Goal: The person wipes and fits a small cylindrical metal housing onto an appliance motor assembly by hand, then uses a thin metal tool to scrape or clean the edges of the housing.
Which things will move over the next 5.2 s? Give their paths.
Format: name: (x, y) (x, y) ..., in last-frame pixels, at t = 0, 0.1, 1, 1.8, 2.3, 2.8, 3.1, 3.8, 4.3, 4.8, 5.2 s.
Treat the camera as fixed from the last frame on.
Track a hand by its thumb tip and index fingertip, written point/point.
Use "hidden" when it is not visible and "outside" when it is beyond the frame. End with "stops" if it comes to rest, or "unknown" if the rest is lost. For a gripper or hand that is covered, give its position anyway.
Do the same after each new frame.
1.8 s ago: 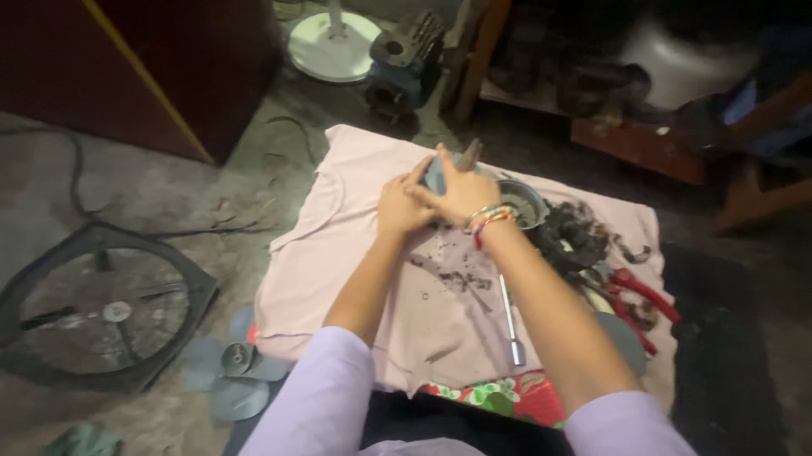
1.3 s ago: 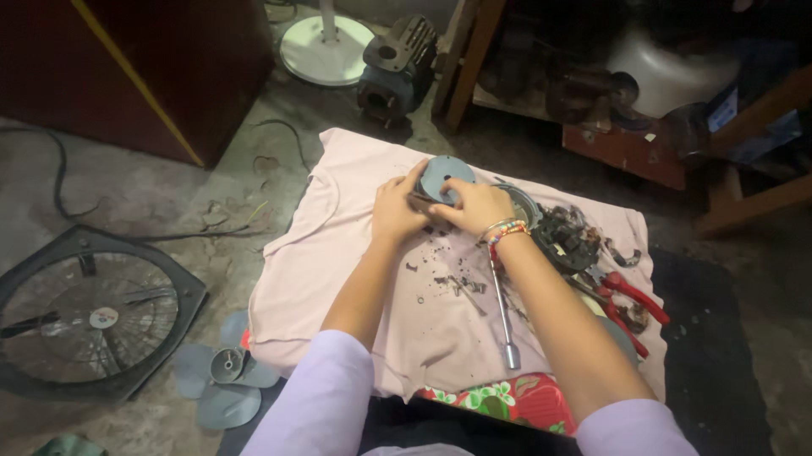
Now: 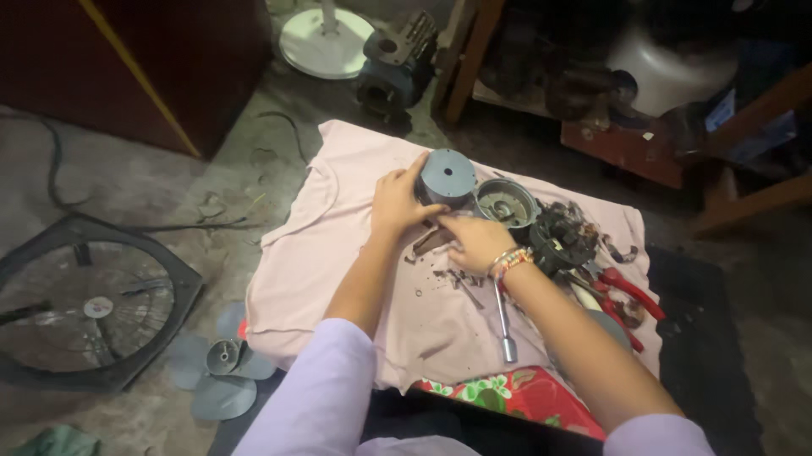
folded brown sandpaper strip: (433, 239) (433, 239) (443, 167) (449, 166) (480, 160) (474, 170) (496, 171) (455, 160) (461, 175) (477, 156) (483, 139)
right hand: (452, 249)/(443, 226) (451, 249)/(447, 234) (433, 203)/(457, 161) (441, 213)/(467, 165) (466, 200)/(482, 160) (483, 199)/(486, 179) (493, 183)/(502, 170) (467, 171)/(469, 166) (466, 167)/(466, 164) (481, 176)/(483, 171) (498, 154)/(496, 142)

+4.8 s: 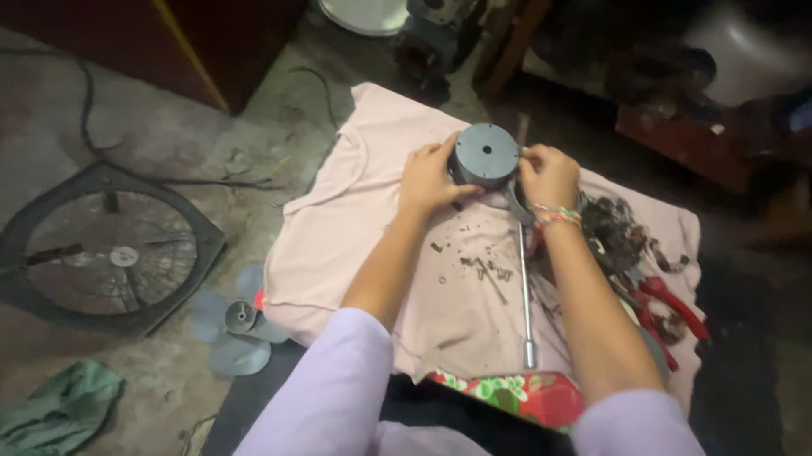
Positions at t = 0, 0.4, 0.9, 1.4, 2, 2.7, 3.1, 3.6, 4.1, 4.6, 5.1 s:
gray cylindrical metal housing: (486, 155) (489, 158) (494, 152) (491, 166) (492, 166) (497, 167) (503, 167) (492, 166) (498, 167) (496, 165) (482, 164)
folded brown sandpaper strip: (523, 137) (535, 120) (508, 171) (505, 183) (518, 169) (519, 151) (524, 151) (527, 144) (517, 148) (516, 148) (501, 139)
left hand: (479, 196)/(455, 131) (473, 201)/(463, 134) (456, 186)/(476, 126) (485, 190)/(480, 132) (483, 193)/(488, 141) (485, 193)/(489, 141) (486, 196)/(492, 145) (478, 183)/(484, 138) (484, 188)/(485, 143) (472, 184)/(481, 135) (470, 181)/(479, 134)
right hand: (523, 160)/(527, 154) (549, 139)/(548, 124) (509, 178)/(516, 171) (511, 190)/(514, 183) (514, 171)/(513, 157) (522, 150)/(517, 143) (527, 156)/(525, 147) (484, 177)/(509, 143) (482, 166)/(517, 143) (470, 185)/(521, 142) (467, 189)/(490, 151)

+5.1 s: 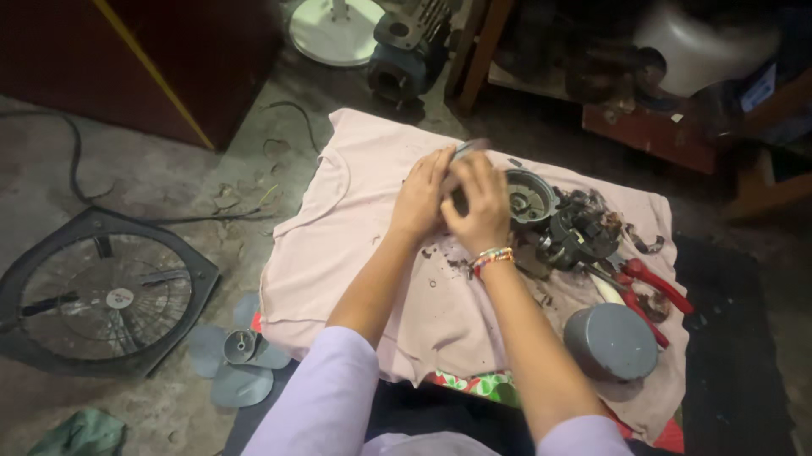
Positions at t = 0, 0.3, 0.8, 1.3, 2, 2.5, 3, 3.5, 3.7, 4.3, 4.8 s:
gray cylindrical metal housing: (457, 175) (466, 168) (463, 166) (470, 172) (474, 176) (470, 172) stops
folded brown sandpaper strip: (471, 149) (483, 153) (481, 140) (495, 157) (489, 155) (469, 175) (490, 143) (482, 157) (484, 136) (463, 190) (481, 135)
left hand: (448, 192)/(450, 147) (446, 194)/(445, 143) (452, 192)/(438, 140) (453, 207)/(453, 164) (452, 181)/(450, 184) (449, 182)/(449, 177) (449, 181)/(442, 184) stops
right hand: (445, 199)/(462, 162) (446, 191)/(490, 145) (444, 193)/(482, 137) (462, 208)/(482, 151) (456, 208)/(496, 147) (461, 210)/(463, 172) (456, 206)/(498, 144) (457, 208)/(475, 153) (457, 205)/(495, 142) (462, 208)/(467, 170) (456, 209)/(492, 138)

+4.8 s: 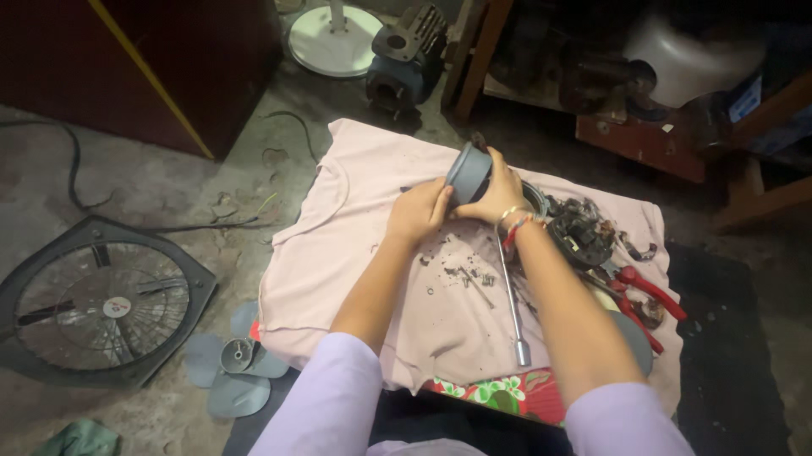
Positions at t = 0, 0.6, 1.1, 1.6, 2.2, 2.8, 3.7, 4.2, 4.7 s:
gray cylindrical metal housing: (469, 176) (456, 175) (458, 180) (464, 187) (467, 183) (468, 187) (448, 184) (444, 214) (447, 222)
folded brown sandpaper strip: (480, 142) (460, 157) (462, 158) (498, 187) (471, 197) (469, 196) (455, 151) (439, 184) (451, 195)
left hand: (449, 190)/(447, 191) (446, 185)/(440, 183) (444, 205)/(444, 182) (446, 204)/(448, 190) (452, 197)/(452, 199) (458, 201)/(457, 202) (420, 162)/(427, 190) (418, 162)/(421, 163) (420, 163)/(432, 181)
right hand: (455, 214)/(490, 145) (443, 214)/(461, 151) (447, 195)/(455, 168) (480, 183)/(487, 160) (491, 195)/(480, 182) (471, 213)/(466, 190) (442, 221)/(467, 144) (438, 246)/(449, 183) (464, 218)/(457, 211)

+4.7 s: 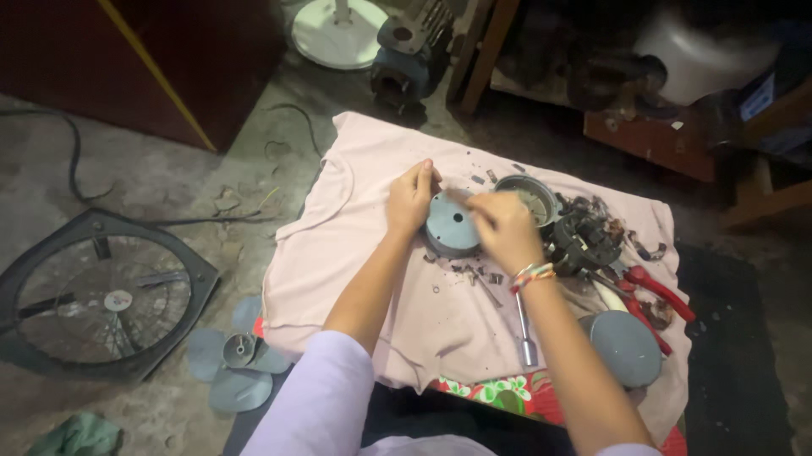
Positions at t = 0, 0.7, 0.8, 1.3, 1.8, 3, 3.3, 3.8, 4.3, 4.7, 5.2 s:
gray cylindrical metal housing: (453, 223) (456, 223) (458, 218) (445, 191) (450, 192) (455, 188) stops
folded brown sandpaper strip: (458, 196) (436, 228) (438, 240) (453, 182) (461, 188) (458, 179) (460, 173) (464, 177) (467, 167) (470, 177) (469, 183)
left hand: (427, 163)/(439, 181) (430, 163)/(439, 183) (431, 163)/(440, 183) (422, 177)/(433, 158) (467, 221)/(444, 156) (461, 222)/(437, 158) stops
right hand: (471, 220)/(464, 213) (441, 248)/(453, 209) (430, 261)/(439, 211) (444, 192)/(451, 163) (450, 196)/(458, 170) (474, 191)/(455, 181) (478, 186)/(462, 178) (480, 194)/(468, 187) (480, 179)/(468, 173) (483, 193)/(469, 186) (484, 201)/(470, 192)

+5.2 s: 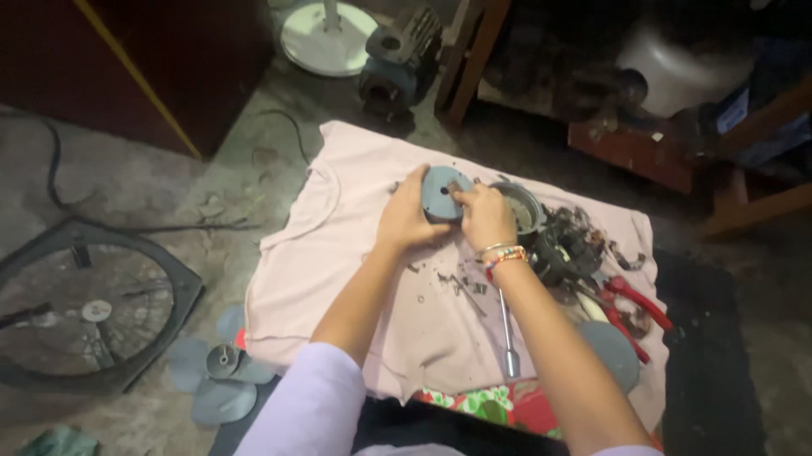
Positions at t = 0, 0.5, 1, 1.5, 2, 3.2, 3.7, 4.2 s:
folded brown sandpaper strip: (454, 190) (453, 165) (444, 195) (440, 189) (443, 165) (442, 164) (444, 189) (443, 174)
right hand: (469, 208)/(456, 199) (462, 173)/(453, 169) (456, 214)/(443, 203) (450, 201)/(437, 191) (448, 178)/(443, 174) (449, 178)/(442, 171) (451, 203)/(442, 193) (450, 187)/(441, 181)

